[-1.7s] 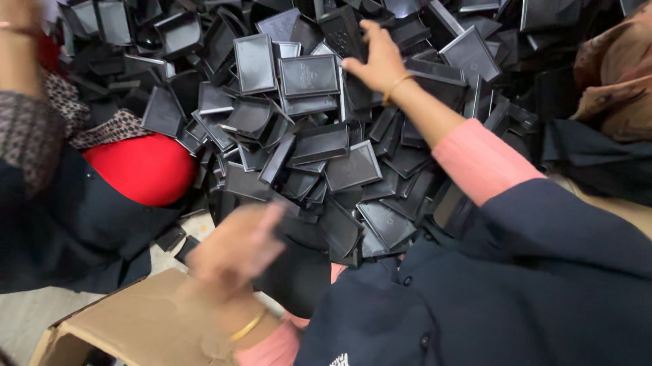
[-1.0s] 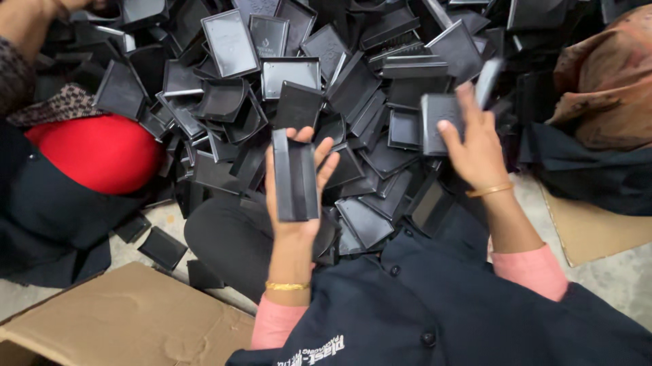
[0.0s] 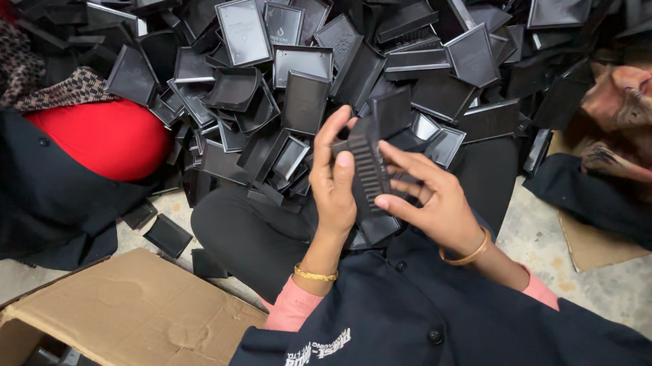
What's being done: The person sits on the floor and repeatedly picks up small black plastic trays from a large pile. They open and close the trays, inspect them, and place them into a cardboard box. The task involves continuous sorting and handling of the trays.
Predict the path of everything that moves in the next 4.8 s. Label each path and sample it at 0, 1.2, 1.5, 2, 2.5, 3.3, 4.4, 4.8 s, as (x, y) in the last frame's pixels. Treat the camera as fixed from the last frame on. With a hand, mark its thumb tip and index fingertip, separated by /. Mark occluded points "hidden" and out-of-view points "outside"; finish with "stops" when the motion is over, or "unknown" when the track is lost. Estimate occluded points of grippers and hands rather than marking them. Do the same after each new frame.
black plastic tray: (306, 103) (306, 103) (307, 99) (286, 154) (301, 158) (347, 159) hidden hidden
ribbed black plastic lid: hidden hidden hidden (318, 78) (347, 54) (353, 147) hidden hidden
black plastic tray: hidden hidden hidden hidden hidden hidden (249, 97) (329, 150)
ribbed black plastic lid: hidden hidden hidden hidden hidden hidden (297, 95) (333, 96)
left hand: (344, 152)/(344, 114) outside/(123, 362) (342, 101)/(321, 54) (283, 159)/(254, 111) (255, 138)/(284, 111) (342, 131)/(318, 128) (243, 85)/(222, 37) (279, 113)/(319, 99)
right hand: (380, 204)/(381, 148) (408, 153)/(393, 134) (370, 82)/(369, 63) (343, 85)/(348, 68) (335, 77)/(362, 11) (362, 162)/(350, 154) (300, 124)/(307, 105) (357, 141)/(363, 108)

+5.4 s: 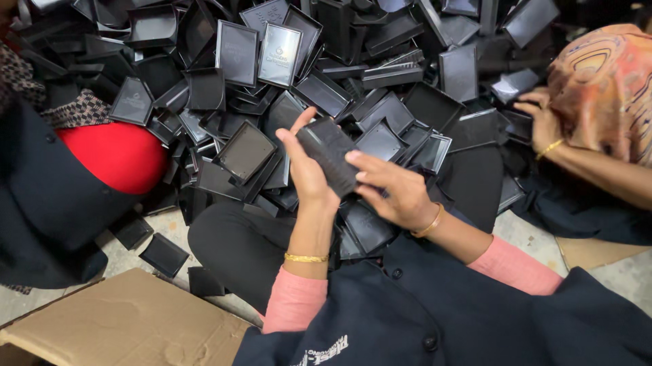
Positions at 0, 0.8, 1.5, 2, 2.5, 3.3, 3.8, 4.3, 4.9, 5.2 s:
black plastic tray: (324, 161) (264, 172) hidden hidden hidden hidden hidden hidden hidden hidden
ribbed black plastic lid: (333, 153) (259, 160) hidden hidden hidden hidden hidden hidden hidden hidden
black plastic tray: hidden hidden hidden (319, 149) (341, 156) hidden hidden hidden hidden hidden
ribbed black plastic lid: hidden hidden hidden (375, 121) (349, 153) hidden hidden hidden hidden hidden
black plastic tray: hidden hidden hidden hidden hidden hidden hidden (276, 125) (319, 156) (340, 160)
ribbed black plastic lid: hidden hidden hidden hidden hidden hidden hidden hidden (354, 142) (351, 158)
left hand: (280, 133)/(314, 113) (243, 187)/(230, 156) (382, 120)/(364, 98) (272, 126)/(301, 114) (320, 136)/(340, 107) outside (341, 109)/(337, 103) (270, 116)/(244, 95) (272, 128)/(304, 106) (312, 134)/(339, 111)
right hand: (354, 185)/(362, 170) (386, 134)/(379, 119) (397, 91)/(403, 68) (375, 159)/(387, 104) (357, 184)/(356, 137) (442, 114)/(456, 107) (576, 256)/(585, 257) (334, 126)/(345, 118) (360, 170)/(362, 118) (354, 185)/(359, 134)

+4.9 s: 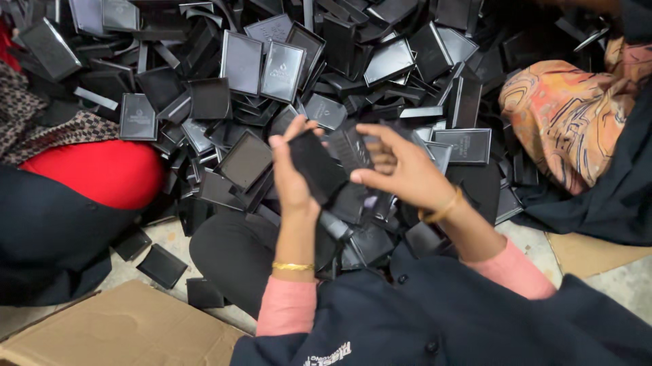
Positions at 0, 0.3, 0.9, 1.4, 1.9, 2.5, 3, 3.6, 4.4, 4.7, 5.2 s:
black plastic tray: (317, 167) (338, 170) (344, 170) hidden hidden hidden hidden hidden hidden hidden hidden
ribbed black plastic lid: (351, 153) (348, 168) (348, 158) hidden hidden hidden hidden hidden hidden hidden hidden
black plastic tray: hidden hidden hidden hidden hidden (351, 152) (330, 165) (346, 161) (330, 108) hidden hidden
ribbed black plastic lid: hidden hidden hidden hidden (401, 63) (393, 114) (370, 135) (355, 144) (330, 101) hidden hidden
left hand: (270, 139)/(302, 118) (310, 145)/(336, 122) (322, 156)/(313, 156) (294, 175)/(307, 165) (347, 147)/(335, 134) (351, 151)/(349, 120) (293, 135)/(324, 127) (306, 126)/(335, 107) (306, 88)/(292, 60) unknown
right hand: (357, 180)/(358, 129) (352, 195)/(356, 145) (354, 183)/(362, 176) (360, 106)/(358, 102) (338, 117)/(357, 103) (414, 134)/(423, 124) (386, 171)/(394, 144) (381, 171)/(384, 148) (384, 117)/(374, 97) (368, 62)/(361, 62) (392, 57)/(382, 56)

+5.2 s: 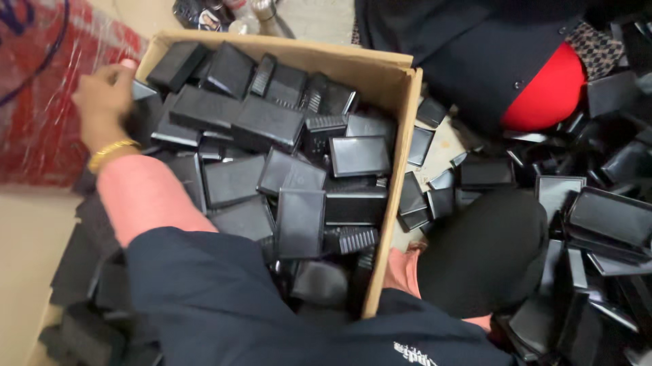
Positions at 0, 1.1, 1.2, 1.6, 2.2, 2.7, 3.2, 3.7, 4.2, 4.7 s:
black plastic tray: hidden hidden hidden hidden hidden hidden hidden (453, 200) (492, 255) (497, 290)
ribbed black plastic lid: hidden hidden hidden hidden hidden hidden hidden (503, 277) outside (546, 353)
right hand: outside/(651, 298) outside outside outside (625, 323)/(620, 313) outside (555, 181)/(581, 161) (511, 321)/(530, 310) outside outside/(620, 362)

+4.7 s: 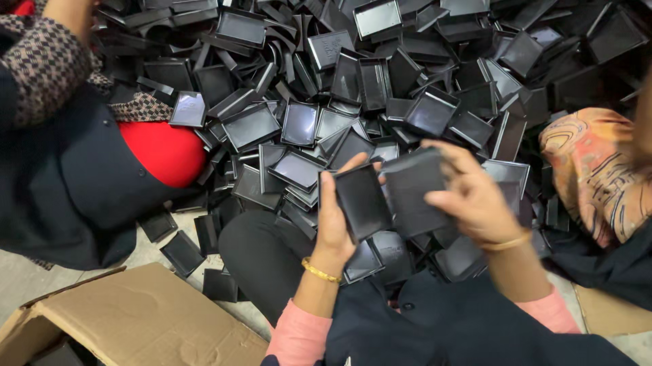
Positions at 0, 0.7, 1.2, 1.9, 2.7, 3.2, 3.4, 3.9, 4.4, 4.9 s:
black plastic tray: (363, 201) (362, 198) (351, 217) hidden hidden hidden hidden hidden hidden hidden
ribbed black plastic lid: (416, 191) (369, 194) (355, 207) hidden hidden hidden hidden hidden hidden hidden
black plastic tray: hidden hidden hidden (344, 200) (328, 199) (356, 207) (358, 215) (336, 233) hidden hidden
ribbed black plastic lid: hidden hidden hidden hidden (372, 211) (368, 204) (366, 213) (340, 223) hidden hidden
left hand: (322, 172)/(363, 156) (338, 185)/(358, 160) (334, 197)/(319, 202) (327, 192)/(317, 169) (295, 179)/(328, 161) (329, 185)/(351, 160) (347, 203)/(353, 175) (303, 208)/(289, 210) (373, 204)/(364, 166) (362, 233)/(360, 211)
right hand: (430, 193)/(432, 146) (373, 225)/(376, 179) (370, 230)/(364, 212) (402, 232)/(358, 201) (371, 239)/(397, 218) (365, 247)/(380, 191) (374, 250)/(369, 203) (368, 252)/(362, 226) (437, 172)/(438, 147) (384, 142)/(381, 102)

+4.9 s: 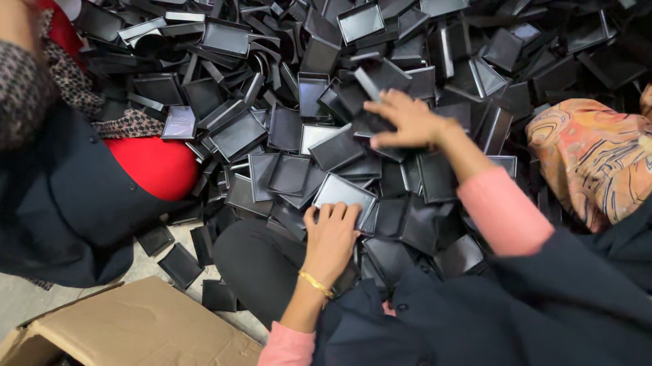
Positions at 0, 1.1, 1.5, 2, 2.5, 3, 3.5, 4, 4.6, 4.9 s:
black plastic tray: (344, 200) (347, 211) (350, 196) (340, 204) (337, 213) (358, 220) (232, 267) hidden hidden hidden
ribbed black plastic lid: hidden (425, 147) (357, 193) (347, 199) (344, 207) (360, 208) (235, 261) hidden hidden hidden
black plastic tray: hidden hidden hidden hidden hidden hidden hidden (315, 185) (300, 192) (337, 187)
ribbed black plastic lid: hidden hidden hidden hidden hidden hidden hidden hidden (393, 140) (362, 202)
left hand: (361, 235)/(358, 214) (331, 206)/(335, 191) (326, 186)/(330, 158) (300, 185)/(314, 159) (289, 187)/(320, 174) (338, 187)/(324, 201) (233, 225)/(238, 230) (321, 182)/(291, 156) (292, 207)/(280, 169) (299, 179)/(324, 162)
right hand: (378, 144)/(372, 105) (446, 156)/(417, 149) (367, 219)/(369, 181) (353, 237)/(355, 188) (354, 245)/(353, 197) (385, 226)/(373, 211) (403, 199)/(389, 183) (363, 116)/(363, 102) (375, 156)/(377, 125) (368, 227)/(377, 189)

